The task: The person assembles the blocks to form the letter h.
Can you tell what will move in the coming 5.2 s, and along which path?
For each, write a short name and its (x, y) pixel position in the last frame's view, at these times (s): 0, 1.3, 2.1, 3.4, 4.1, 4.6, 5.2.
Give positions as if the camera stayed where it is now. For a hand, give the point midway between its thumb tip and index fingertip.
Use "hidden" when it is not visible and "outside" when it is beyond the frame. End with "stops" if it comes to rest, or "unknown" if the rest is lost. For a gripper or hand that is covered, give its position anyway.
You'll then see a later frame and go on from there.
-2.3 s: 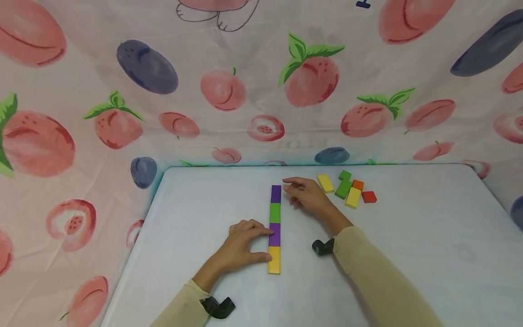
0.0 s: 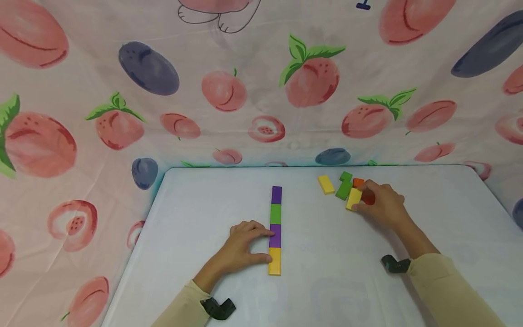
yellow rectangular block: (354, 199) (334, 236) (329, 257) (329, 263) stops
right hand: (356, 199) (336, 231) (329, 251) (328, 261) stops

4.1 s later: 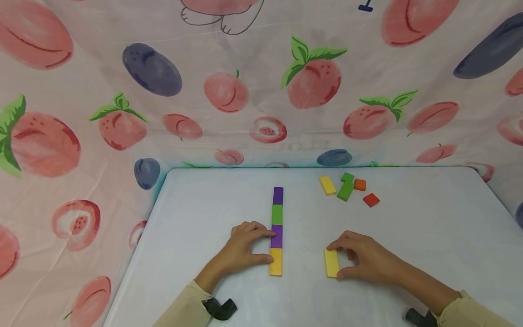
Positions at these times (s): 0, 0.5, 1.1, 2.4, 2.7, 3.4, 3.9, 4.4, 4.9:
green rectangular block: (346, 192) (346, 192) (346, 192) (346, 192) (346, 192) (346, 191) (346, 191) (344, 194) (336, 212)
right hand: (331, 261) (332, 258) (332, 259) (343, 210) (349, 193) (350, 188) (350, 188) (348, 191) (338, 207)

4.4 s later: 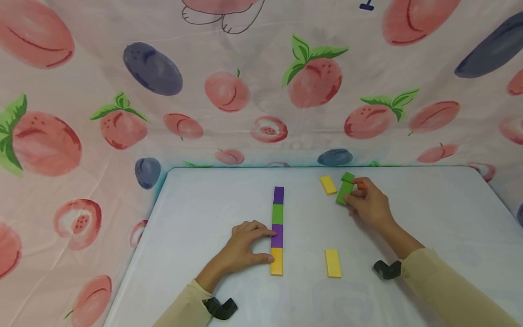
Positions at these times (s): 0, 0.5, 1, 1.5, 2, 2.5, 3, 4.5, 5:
green rectangular block: (345, 193) (337, 212) (333, 227) (331, 231) (332, 233) (330, 234) stops
right hand: (348, 190) (338, 207) (334, 221) (333, 226) (333, 228) (331, 231) (329, 231) (329, 232) (327, 241)

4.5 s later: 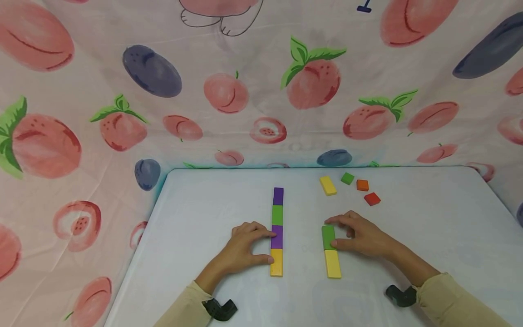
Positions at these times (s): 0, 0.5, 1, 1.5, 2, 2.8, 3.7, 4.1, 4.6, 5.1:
right hand: (328, 233) (327, 242) (327, 243) (327, 241) (328, 241) (329, 242) (331, 220) (334, 192) (332, 188) (331, 188)

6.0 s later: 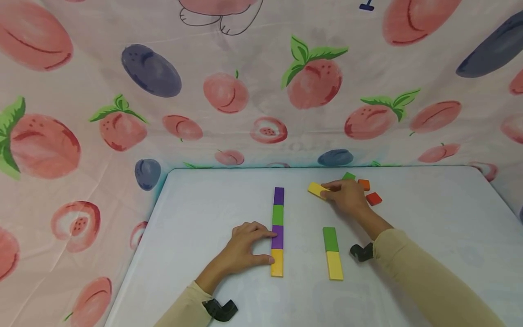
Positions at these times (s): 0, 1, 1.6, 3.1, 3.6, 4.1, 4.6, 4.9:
yellow rectangular block: (320, 191) (300, 207) (298, 207) stops
right hand: (323, 190) (303, 204) (301, 204) stops

